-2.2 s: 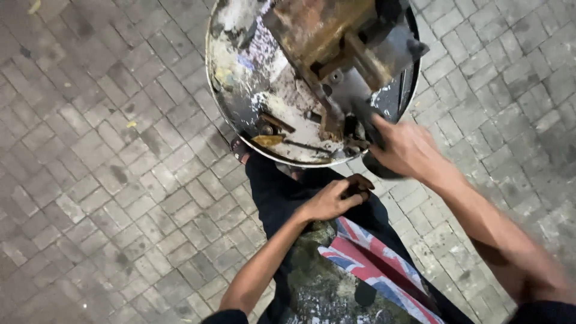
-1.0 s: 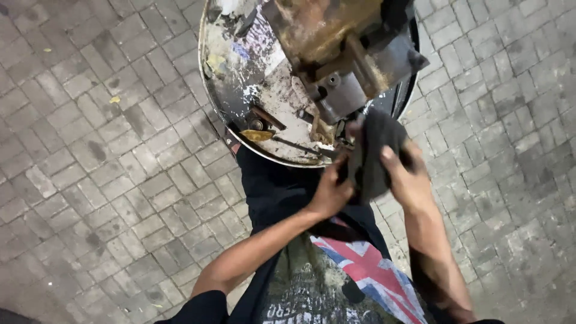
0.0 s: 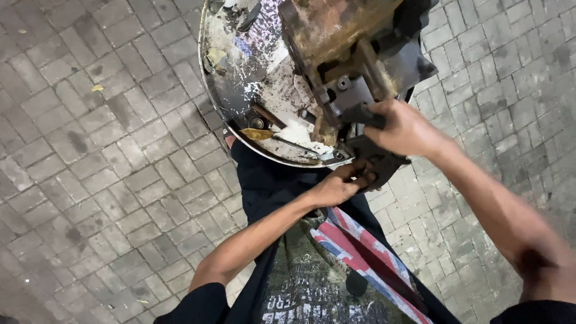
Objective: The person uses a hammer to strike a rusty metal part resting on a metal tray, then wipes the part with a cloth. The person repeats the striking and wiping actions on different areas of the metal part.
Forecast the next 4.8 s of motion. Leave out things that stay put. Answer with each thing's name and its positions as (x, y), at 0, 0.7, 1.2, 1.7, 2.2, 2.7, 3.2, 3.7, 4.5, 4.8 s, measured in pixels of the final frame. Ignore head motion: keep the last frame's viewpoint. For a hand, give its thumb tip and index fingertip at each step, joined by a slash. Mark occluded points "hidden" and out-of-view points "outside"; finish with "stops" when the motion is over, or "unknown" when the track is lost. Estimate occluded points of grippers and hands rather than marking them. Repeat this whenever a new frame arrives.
dark cloth rag: (376, 155) (355, 167) (378, 157) (362, 148) (345, 138) (325, 163) (220, 111) (289, 104) stops
black wire brush: hidden hidden hidden hidden hidden hidden (371, 128) (366, 123) (458, 129) (382, 117)
left hand: (373, 172)/(373, 175) (357, 187)/(357, 186) (367, 190)/(366, 193) (376, 189)/(376, 187) (367, 199)/(368, 197) (328, 197)/(332, 183) (221, 119)/(217, 116) (273, 136)/(251, 122) (274, 118)/(279, 110) (250, 65)/(231, 59)
right hand: (358, 138)/(361, 127) (336, 159)/(338, 137) (362, 138)/(368, 145) (335, 144)/(344, 139) (336, 149)/(338, 132) (315, 179)/(321, 148) (379, 144)/(377, 139) (356, 136)/(363, 128) (425, 143)/(416, 150) (397, 145)/(402, 134)

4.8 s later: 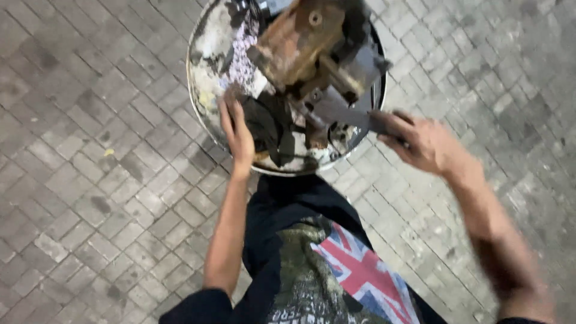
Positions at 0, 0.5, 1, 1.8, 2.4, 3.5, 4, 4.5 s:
black wire brush: (353, 117) (344, 118) (347, 114) (495, 73) (480, 97) (331, 118) (320, 113) (360, 124)
left hand: (237, 103)/(220, 102) (260, 63)/(250, 36) (265, 66)/(252, 38) (263, 63)/(250, 37) (265, 62)/(238, 39) (253, 58)/(227, 51) (264, 53)/(260, 36) (265, 53)/(259, 39)
right hand: (373, 137)/(376, 126) (368, 135)/(347, 114) (371, 126)/(344, 107) (465, 127)/(435, 83) (430, 171)/(435, 152) (345, 136)/(332, 115) (337, 130)/(324, 108) (375, 153)/(370, 126)

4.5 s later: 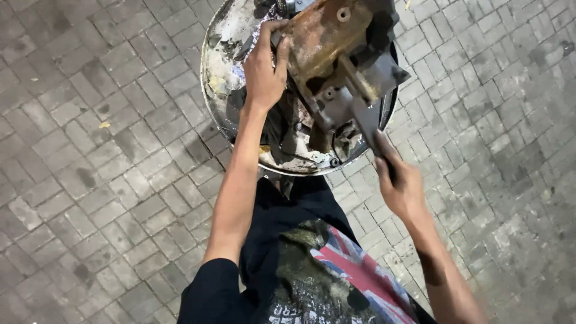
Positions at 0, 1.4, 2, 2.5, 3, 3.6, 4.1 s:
black wire brush: (369, 129) (347, 120) (317, 123) (324, 130) (342, 105) (322, 138) (310, 126)
left hand: (286, 40)/(282, 25) (291, 46)/(292, 16) (292, 51)/(290, 15) (293, 44)/(295, 12) (293, 43)/(294, 14) (292, 59)/(293, 17) (295, 53)/(302, 7)
right hand: (379, 161)/(378, 133) (326, 138)/(352, 114) (286, 142)/(311, 123) (293, 145)/(325, 130) (311, 119)/(345, 101) (297, 153)/(334, 150) (276, 135)/(305, 126)

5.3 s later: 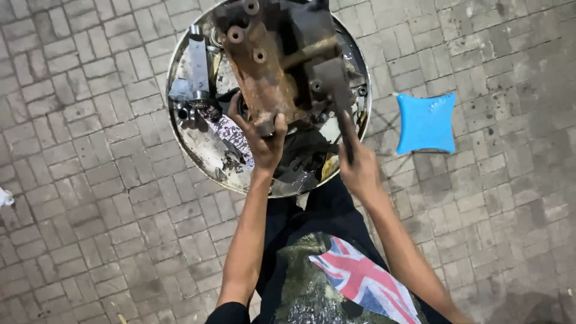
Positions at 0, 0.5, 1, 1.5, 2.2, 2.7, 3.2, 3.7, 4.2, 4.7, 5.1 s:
black wire brush: (343, 112) (333, 91) (339, 79) (347, 117) (342, 100) (345, 104) (336, 69) (344, 90) (354, 116) (351, 92) (345, 97)
left hand: (282, 118)/(239, 98) (283, 113)/(238, 92) (284, 111)/(238, 88) (285, 108)/(236, 81) (290, 125)/(241, 95) (286, 111)/(233, 79) (290, 122)/(244, 92) (288, 118)/(240, 90) (288, 116)/(239, 84) (288, 120)/(242, 92) (289, 124)/(243, 96)
right hand: (342, 146)/(343, 113) (330, 120)/(333, 85) (333, 108)/(338, 74) (341, 147)/(348, 115) (329, 132)/(338, 95) (336, 135)/(344, 104) (330, 100)/(338, 64) (337, 123)/(344, 87) (349, 145)/(358, 110) (341, 125)/(350, 86) (337, 126)/(344, 93)

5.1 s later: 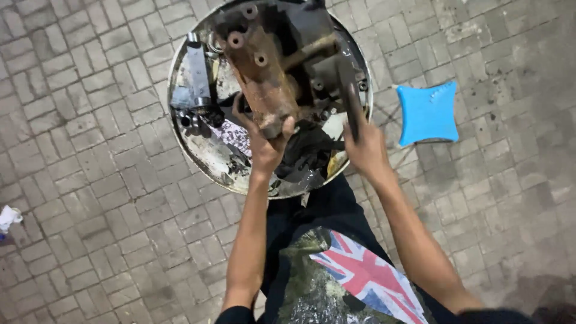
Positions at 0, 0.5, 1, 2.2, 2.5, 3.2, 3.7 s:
black wire brush: (348, 95) (328, 72) (338, 94) (342, 86) (336, 67) (344, 81) (347, 70)
left hand: (296, 126)/(248, 101) (296, 127)/(249, 101) (295, 121)/(245, 97) (297, 123)/(250, 97) (295, 120)/(245, 93) (295, 109)/(246, 84) (295, 119)/(250, 95)
right hand: (343, 124)/(347, 91) (322, 101)/(325, 60) (334, 125)/(339, 87) (338, 118)/(345, 82) (333, 100)/(338, 58) (347, 117)/(349, 80) (347, 103)/(351, 59)

